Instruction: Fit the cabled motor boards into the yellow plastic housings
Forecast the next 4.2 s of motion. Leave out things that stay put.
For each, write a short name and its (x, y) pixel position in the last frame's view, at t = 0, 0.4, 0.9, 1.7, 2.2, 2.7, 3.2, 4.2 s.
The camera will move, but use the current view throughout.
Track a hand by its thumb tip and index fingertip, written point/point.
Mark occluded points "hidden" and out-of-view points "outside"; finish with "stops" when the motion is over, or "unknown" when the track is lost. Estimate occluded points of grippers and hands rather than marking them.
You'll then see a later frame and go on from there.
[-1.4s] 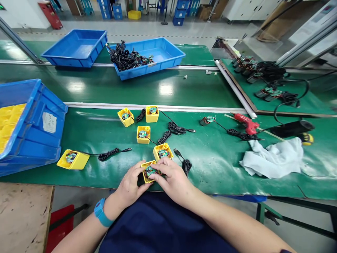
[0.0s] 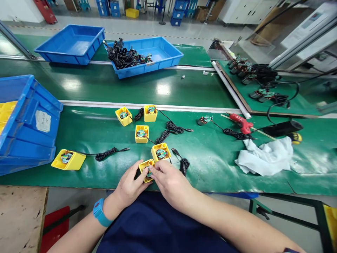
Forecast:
yellow plastic housing: (147, 171) (147, 171) (146, 172) (147, 172) (147, 173) (147, 173) (148, 172) (166, 154)
green motor board with black cable: (149, 174) (149, 173) (149, 173) (148, 173) (148, 175) (148, 175) (148, 174) (166, 156)
left hand: (146, 179)/(148, 168) (145, 180)/(148, 170) (146, 180)/(147, 170) (146, 181)/(145, 168) (146, 181)/(147, 171) (146, 180)/(149, 170) (145, 180)/(150, 172) (164, 162)/(169, 155)
right hand: (153, 174)/(147, 173) (152, 173)/(152, 179) (152, 175)/(148, 177) (152, 176)/(151, 175) (152, 176)/(152, 180) (152, 174)/(154, 179) (171, 182)/(164, 178) (172, 163)/(169, 158)

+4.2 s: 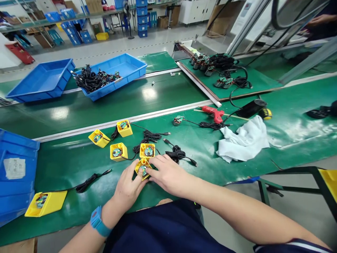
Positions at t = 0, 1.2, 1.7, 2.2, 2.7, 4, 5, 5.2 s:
red hot glue gun: (214, 114) (228, 106) (235, 156) (179, 182) (177, 183) (164, 182) stops
right hand: (149, 177)/(147, 173) (218, 111)/(223, 113) (223, 168)/(219, 158) (182, 192)/(186, 194) (180, 192)/(182, 194) (170, 190)/(164, 186) (169, 190)/(170, 191) (171, 190)/(171, 191)

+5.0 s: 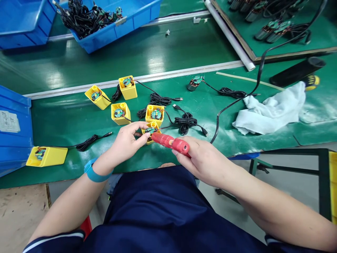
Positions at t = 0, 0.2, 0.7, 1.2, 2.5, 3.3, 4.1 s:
red hot glue gun: (171, 143) (172, 143) (174, 142) (176, 140) (182, 144) (227, 113) (235, 88)
right hand: (177, 151)/(177, 153) (179, 151)/(179, 153) (180, 150)/(183, 155) (180, 148)/(184, 153) (188, 152)/(194, 158) (228, 118)/(210, 123) (229, 84)/(222, 96)

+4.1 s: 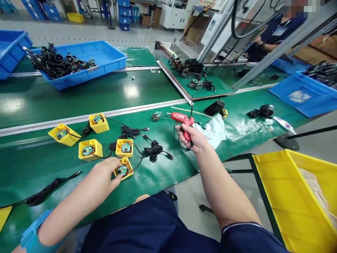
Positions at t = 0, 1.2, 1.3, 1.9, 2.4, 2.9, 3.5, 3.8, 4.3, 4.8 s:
red hot glue gun: (184, 122) (175, 132) stops
left hand: (120, 172)/(124, 169) (120, 175)/(126, 170) (120, 175)/(126, 169) (115, 184)/(120, 173) (115, 182)/(122, 174) (117, 177)/(119, 159) (117, 175)/(118, 155) (119, 177)/(124, 167) stops
right hand: (178, 121)/(176, 128) (128, 180)/(124, 175) (128, 180)/(123, 176) (128, 180)/(123, 174) (126, 179)/(122, 176) (127, 177)/(123, 172) (127, 176)/(123, 172) (125, 176)/(123, 173) (125, 177)/(123, 176) (125, 177)/(123, 175)

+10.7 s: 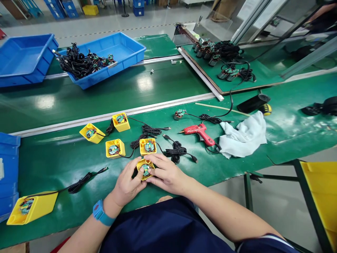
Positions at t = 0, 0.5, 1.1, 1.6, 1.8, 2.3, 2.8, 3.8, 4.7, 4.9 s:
left hand: (144, 178)/(147, 169) (144, 178)/(147, 169) (144, 177)/(146, 168) (144, 177)/(146, 169) (144, 177)/(146, 168) (143, 178)/(146, 169) (141, 173)/(147, 162) (141, 170)/(140, 154) (142, 176)/(146, 170) (141, 175)/(146, 169)

